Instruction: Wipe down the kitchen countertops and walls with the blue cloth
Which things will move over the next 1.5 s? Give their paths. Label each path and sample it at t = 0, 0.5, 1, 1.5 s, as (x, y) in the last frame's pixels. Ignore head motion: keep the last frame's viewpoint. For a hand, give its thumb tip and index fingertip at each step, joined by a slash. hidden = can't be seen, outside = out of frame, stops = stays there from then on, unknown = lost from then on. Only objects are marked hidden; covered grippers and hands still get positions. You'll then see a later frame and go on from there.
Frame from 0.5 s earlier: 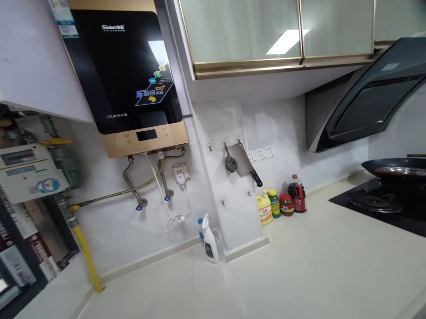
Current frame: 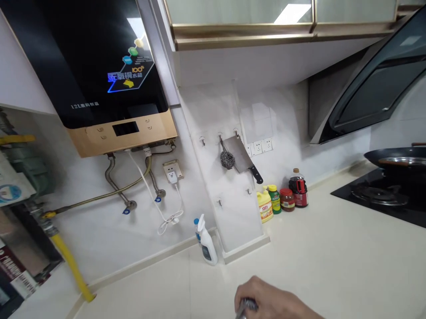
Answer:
silver-gray mesh dishcloth: (246, 307) (227, 241) (244, 207) (243, 203)
right hand: (247, 316)/(236, 316) (247, 218)/(242, 221) (261, 190)/(260, 191) (252, 187)/(254, 191)

